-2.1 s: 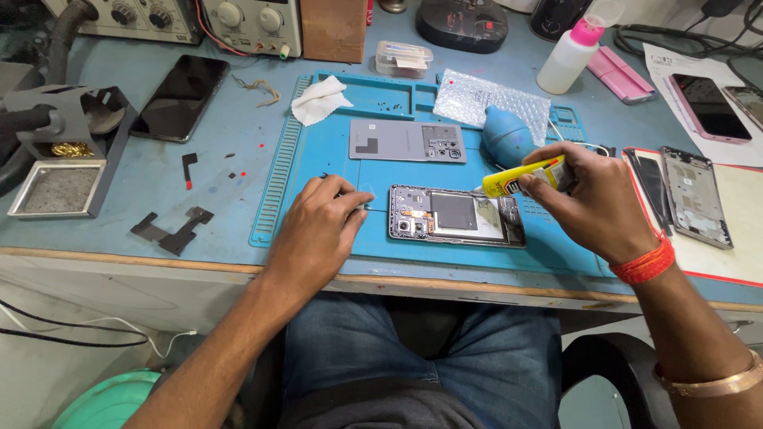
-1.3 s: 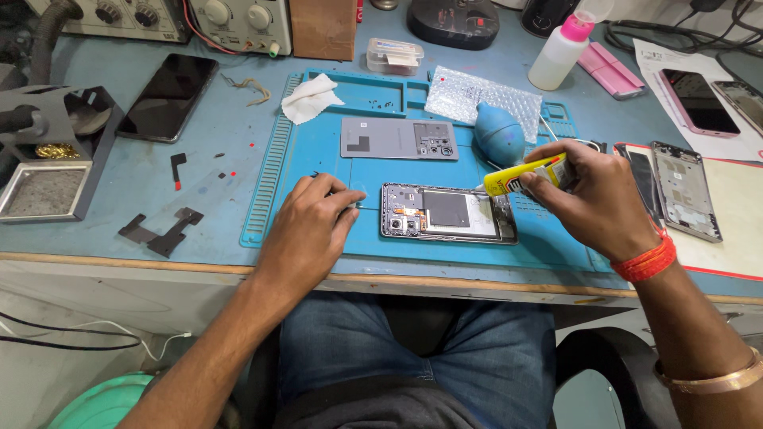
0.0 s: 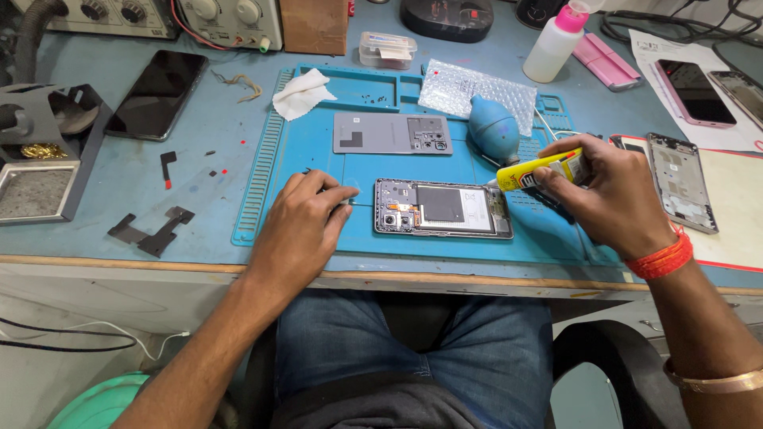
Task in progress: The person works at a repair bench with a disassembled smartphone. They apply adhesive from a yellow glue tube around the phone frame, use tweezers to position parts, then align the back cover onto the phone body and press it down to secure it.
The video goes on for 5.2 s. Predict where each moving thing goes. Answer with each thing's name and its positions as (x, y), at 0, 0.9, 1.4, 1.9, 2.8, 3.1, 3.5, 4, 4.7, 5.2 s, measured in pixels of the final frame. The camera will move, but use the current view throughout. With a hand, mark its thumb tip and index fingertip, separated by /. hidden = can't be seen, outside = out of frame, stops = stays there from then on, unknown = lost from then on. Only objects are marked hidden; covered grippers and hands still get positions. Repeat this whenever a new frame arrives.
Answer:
yellow glue tube: (539, 172) (550, 174) (556, 175) (559, 178) (562, 188) (562, 192) (564, 197) (566, 203) (569, 213) (572, 220)
right hand: (540, 173)/(547, 154) (552, 176)/(561, 154) (558, 176)/(566, 154) (561, 179)/(568, 156) (564, 189)/(570, 162) (565, 194)/(572, 169) (567, 200)/(573, 177) (569, 208)/(576, 183) (574, 218)/(577, 193) (574, 227)/(579, 201)

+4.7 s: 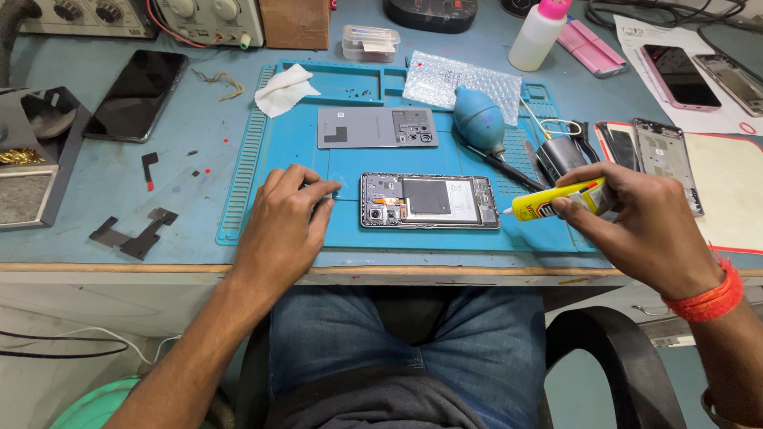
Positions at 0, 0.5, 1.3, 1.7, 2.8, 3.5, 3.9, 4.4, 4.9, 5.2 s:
yellow glue tube: (557, 201) (560, 209) (561, 214) (555, 215) (542, 214) (531, 213) (529, 214) (518, 212) (505, 212) (501, 211)
right hand: (561, 206)/(565, 181) (562, 216)/(566, 189) (564, 219)/(565, 192) (558, 220)/(560, 192) (543, 218)/(548, 190) (532, 220)/(535, 193) (529, 221)/(532, 194) (518, 220)/(521, 192) (506, 220)/(509, 191) (499, 219)/(500, 191)

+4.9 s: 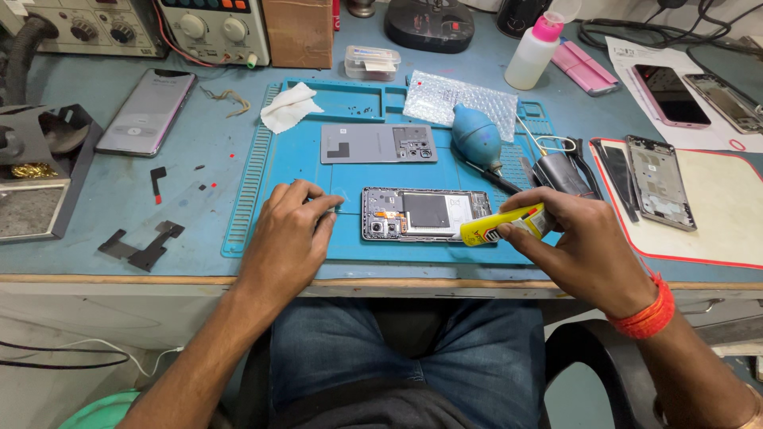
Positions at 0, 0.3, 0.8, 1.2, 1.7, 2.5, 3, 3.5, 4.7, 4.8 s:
yellow glue tube: (503, 225) (499, 224) (492, 223) (498, 223) (489, 223) (481, 222) (475, 223) (467, 222) (450, 219) (451, 220)
right hand: (504, 233)/(507, 204) (498, 232)/(499, 205) (492, 232)/(493, 203) (498, 231)/(499, 204) (491, 230)/(491, 200) (480, 229)/(480, 199) (472, 231)/(473, 200) (468, 231)/(468, 200) (448, 228)/(450, 199) (449, 229)/(450, 199)

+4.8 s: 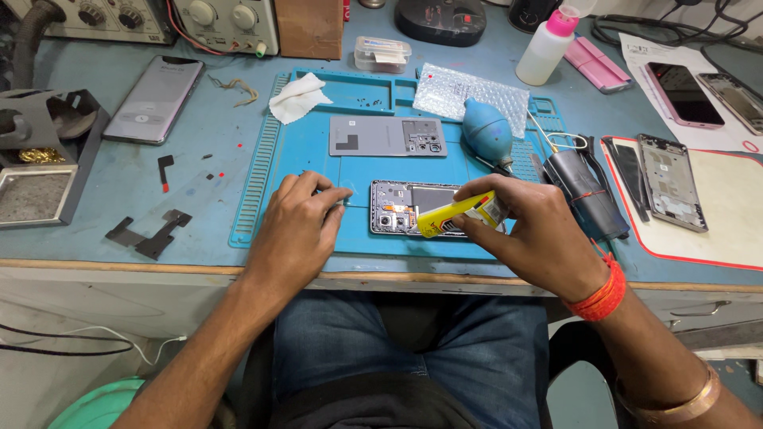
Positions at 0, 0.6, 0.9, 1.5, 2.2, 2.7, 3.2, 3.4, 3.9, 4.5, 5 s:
yellow glue tube: (459, 216) (462, 216) (462, 215) (460, 214) (466, 217) (483, 219) (498, 219) (497, 218) (488, 217) (503, 219) (524, 220)
right hand: (457, 224)/(459, 195) (459, 227)/(461, 195) (460, 222)/(462, 192) (458, 222)/(460, 192) (466, 225)/(468, 195) (484, 227)/(484, 196) (497, 229)/(498, 199) (495, 227)/(497, 196) (488, 226)/(487, 196) (502, 228)/(503, 198) (524, 229)/(526, 200)

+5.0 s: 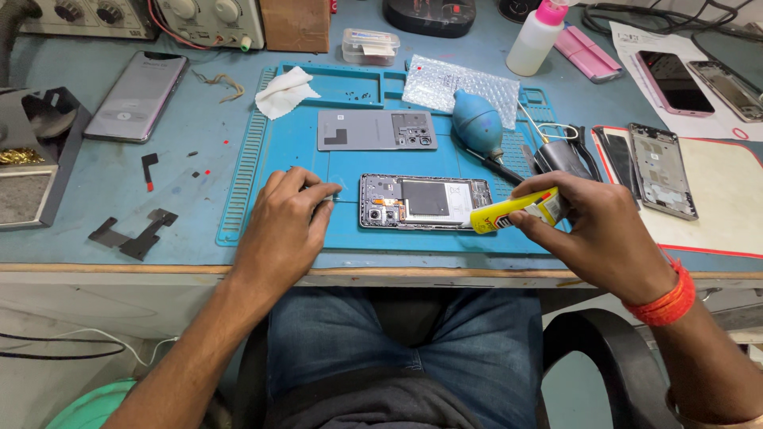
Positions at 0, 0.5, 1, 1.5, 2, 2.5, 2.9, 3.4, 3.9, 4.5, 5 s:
yellow glue tube: (515, 212) (548, 213) (562, 215) (568, 188) (538, 189) (532, 193) (531, 195) (531, 205) (534, 204) (527, 202) (511, 204)
small white glue cap: (328, 198) (328, 198) (328, 196) (443, 175) (473, 186) (466, 183) (467, 185) (461, 206) (467, 201) (455, 197) (464, 198)
left hand: (330, 205)/(338, 189) (329, 204)/(337, 189) (329, 201)/(335, 185) (450, 185)/(449, 172) (462, 180)/(461, 192) (457, 180)/(454, 192) (462, 184)/(454, 194) (473, 215)/(456, 199) (472, 209)/(467, 197) (468, 210)/(465, 181) (464, 203)/(462, 188)
right hand: (515, 221)/(517, 192) (549, 222)/(551, 193) (564, 221)/(565, 195) (595, 184)/(578, 169) (568, 183)/(545, 172) (562, 187)/(537, 178) (564, 187)/(539, 179) (548, 206)/(537, 186) (543, 209)/(539, 183) (540, 205)/(534, 182) (528, 201)/(520, 184)

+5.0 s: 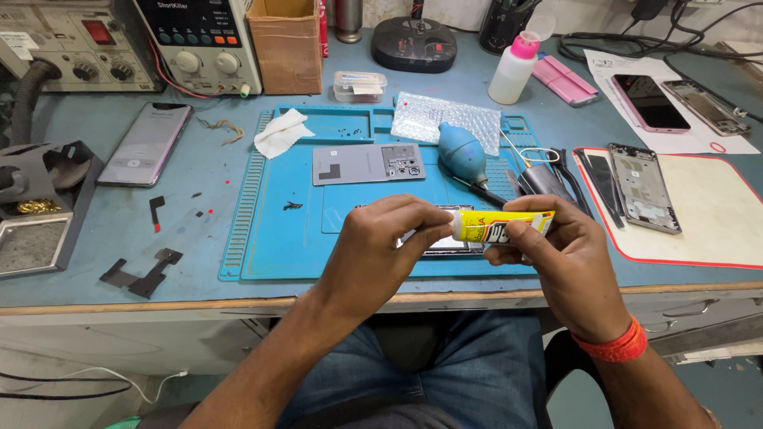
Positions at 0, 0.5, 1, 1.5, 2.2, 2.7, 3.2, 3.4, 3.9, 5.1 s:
yellow glue tube: (501, 226) (487, 223) (481, 224) (486, 216) (479, 216) (443, 225) (437, 224) (405, 204) (236, 147) (213, 167)
small white glue cap: (452, 224) (438, 220) (428, 222) (427, 214) (422, 214) (387, 224) (378, 222) (332, 196) (187, 167) (187, 181)
grey phone back cover: (368, 164) (368, 164) (368, 164) (368, 164) (368, 164) (368, 164) (368, 164) (368, 164) (368, 164) (351, 90)
left hand: (452, 228)/(450, 214) (438, 226)/(438, 213) (426, 226)/(425, 218) (201, 134)/(140, 68) (244, 97)/(185, 29) (420, 240)/(426, 213) (414, 237)/(417, 202) (372, 208)/(375, 185) (222, 157)/(200, 153) (323, 118)/(320, 114)
right hand: (516, 223)/(508, 207) (501, 219)/(491, 209) (495, 218)/(486, 206) (499, 213)/(493, 201) (491, 215)/(484, 200) (461, 232)/(447, 211) (453, 230)/(442, 205) (465, 215)/(450, 186) (489, 186)/(498, 149) (490, 150)/(504, 115)

